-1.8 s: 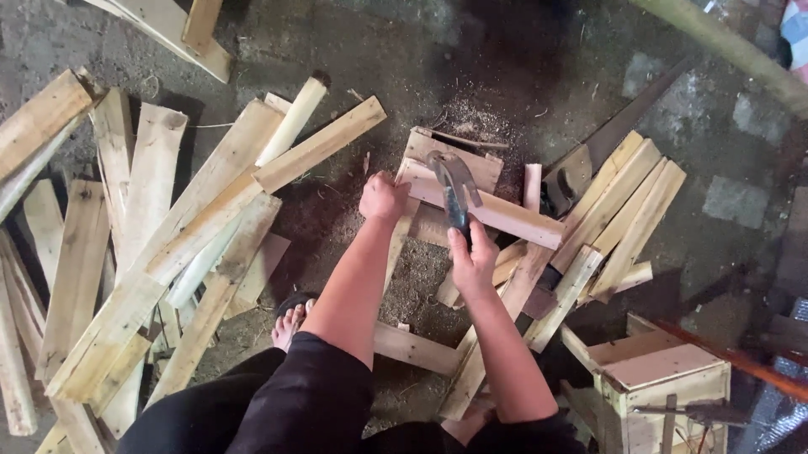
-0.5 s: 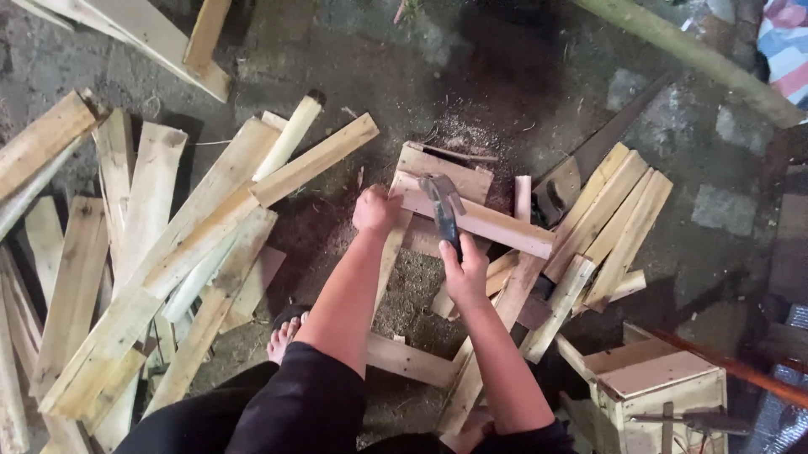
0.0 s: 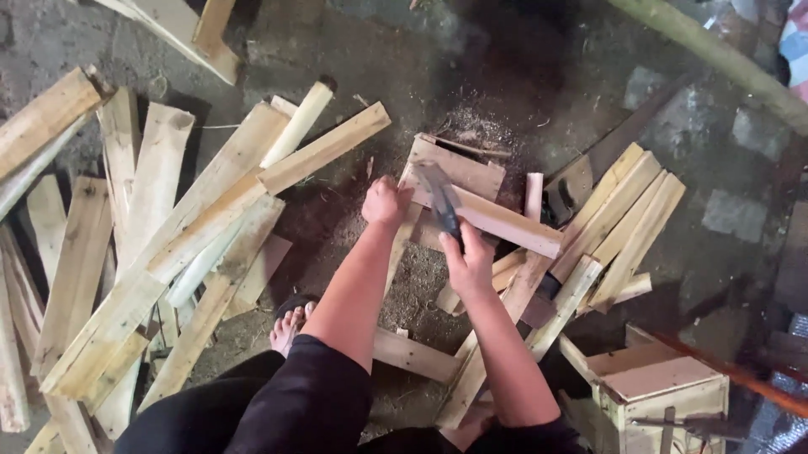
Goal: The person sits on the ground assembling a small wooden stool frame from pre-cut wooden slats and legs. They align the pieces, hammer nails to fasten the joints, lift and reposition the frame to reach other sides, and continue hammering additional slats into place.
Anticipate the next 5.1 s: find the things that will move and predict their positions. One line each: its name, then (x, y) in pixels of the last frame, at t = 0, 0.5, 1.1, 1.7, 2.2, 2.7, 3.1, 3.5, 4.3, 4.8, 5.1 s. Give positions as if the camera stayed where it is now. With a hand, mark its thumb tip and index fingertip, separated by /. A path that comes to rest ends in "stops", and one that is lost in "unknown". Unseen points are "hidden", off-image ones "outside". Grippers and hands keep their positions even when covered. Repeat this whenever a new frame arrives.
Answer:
claw hammer with dark handle: (444, 206) (444, 211) (439, 213) (448, 215) (455, 212) (453, 217) (450, 219) (478, 264) (453, 244) (430, 221) (427, 219)
left hand: (407, 187)/(397, 196) (408, 195)/(396, 198) (406, 189)/(396, 198) (407, 194)/(396, 199) (408, 195)/(396, 199) (409, 194)/(395, 196) (406, 194)/(394, 198) (406, 189)/(400, 192) (387, 193)/(387, 198) (392, 212)/(385, 205) (390, 209)/(383, 208)
right hand: (438, 237)/(447, 224) (439, 239)/(447, 226) (430, 237)/(441, 230) (441, 240)/(447, 232) (448, 240)/(453, 227) (444, 244)/(451, 236) (445, 244)/(448, 240) (474, 286)/(474, 279) (450, 269)/(452, 271) (423, 244)/(435, 240) (419, 242)/(433, 234)

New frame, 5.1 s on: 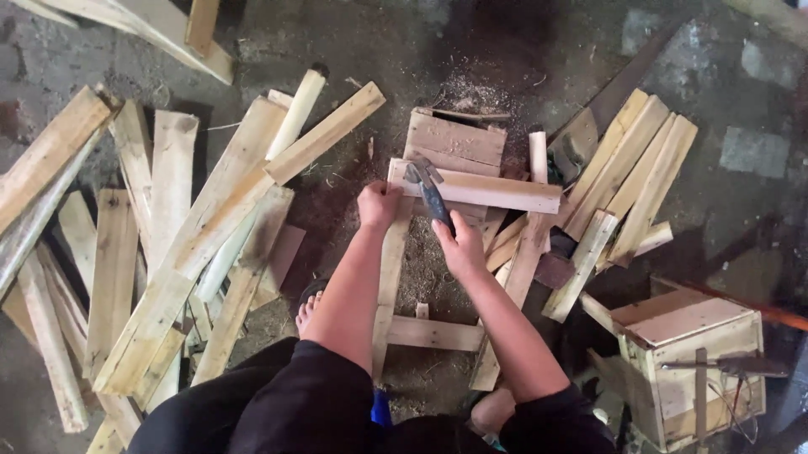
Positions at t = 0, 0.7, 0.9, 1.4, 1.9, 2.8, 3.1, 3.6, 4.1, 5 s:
claw hammer with dark handle: (433, 199) (452, 186) (446, 175) (427, 167) (430, 163) (547, 274) (552, 273) hidden hidden hidden
wooden slat frame with two legs: (454, 265) (451, 251) (453, 249) (448, 248) (445, 245) (450, 268) (456, 277) (539, 349) (517, 388) (474, 377)
left hand: (400, 194)/(393, 194) (404, 166)/(395, 166) (404, 164)/(395, 163) (400, 159)/(394, 163) (399, 162)/(389, 161) (408, 170)/(399, 171) (397, 198)/(391, 182) (370, 253)/(372, 230) (306, 314)/(326, 281) (255, 292)/(267, 275)
right hand: (426, 223)/(442, 215) (445, 210)/(457, 203) (441, 199)/(454, 193) (425, 193)/(433, 185) (430, 190)/(439, 178) (538, 297)/(551, 297) (575, 287)/(567, 284) (738, 373)/(711, 361) (741, 412)/(731, 386) (689, 406)/(663, 383)

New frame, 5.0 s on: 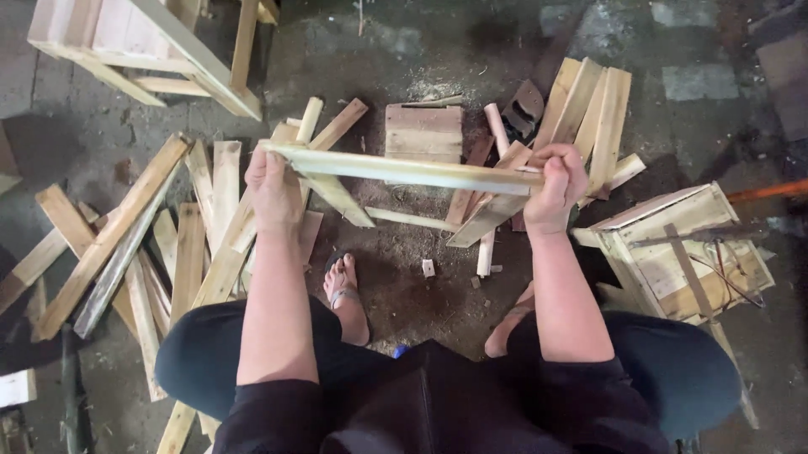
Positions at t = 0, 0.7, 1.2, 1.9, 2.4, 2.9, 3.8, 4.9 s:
wooden slat frame with two legs: (407, 189) (405, 188) (408, 201) outside outside outside outside outside
left hand: (270, 155)/(276, 149) (281, 154)/(281, 136) (302, 202)/(303, 195) (142, 45)/(140, 54) (123, 27)/(129, 49) (130, 34)/(132, 51) (139, 31)/(135, 35) (167, 46)/(164, 51)
right hand: (549, 161)/(534, 159) (541, 153)/(526, 158) (573, 138)/(551, 148) (577, 240)/(584, 204) unknown

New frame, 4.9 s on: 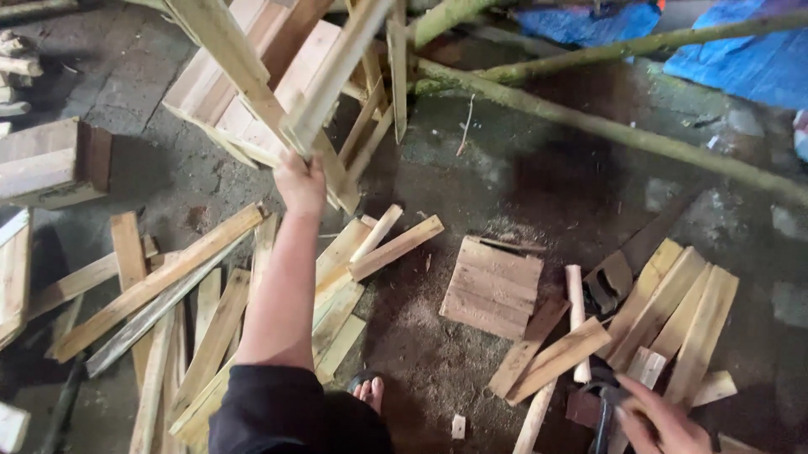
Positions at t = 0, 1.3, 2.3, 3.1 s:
wooden slat frame with two legs: (347, 101) (307, 120) (319, 82) (302, 85)
left hand: (312, 154)/(308, 157) (301, 185)/(293, 167) (308, 175)/(298, 183) (273, 142)/(263, 150)
right hand: (625, 415)/(625, 380) (323, 58)/(291, 45) (330, 102)/(284, 44) (330, 105)/(288, 49)

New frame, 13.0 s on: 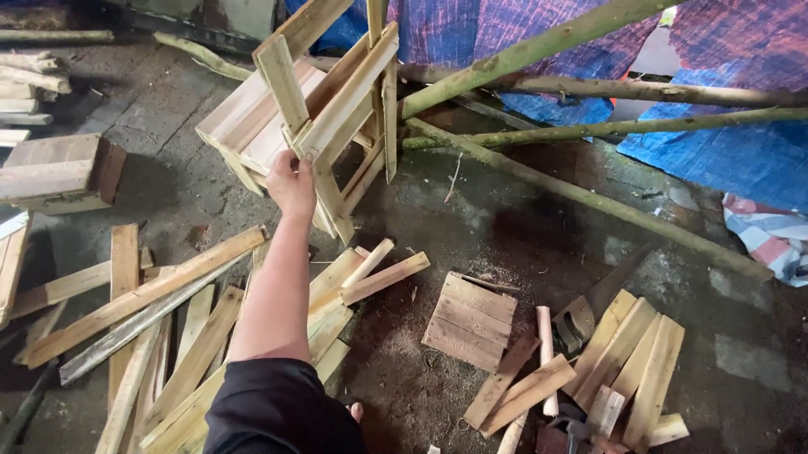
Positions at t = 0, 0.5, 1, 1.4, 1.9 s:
wooden slat frame with two legs: (351, 129) (353, 132) (367, 132) (374, 124) (419, 146)
left hand: (308, 158)/(298, 157) (308, 162)/(301, 162) (318, 159)/(314, 156) (337, 146)/(335, 142) (359, 134)/(359, 134)

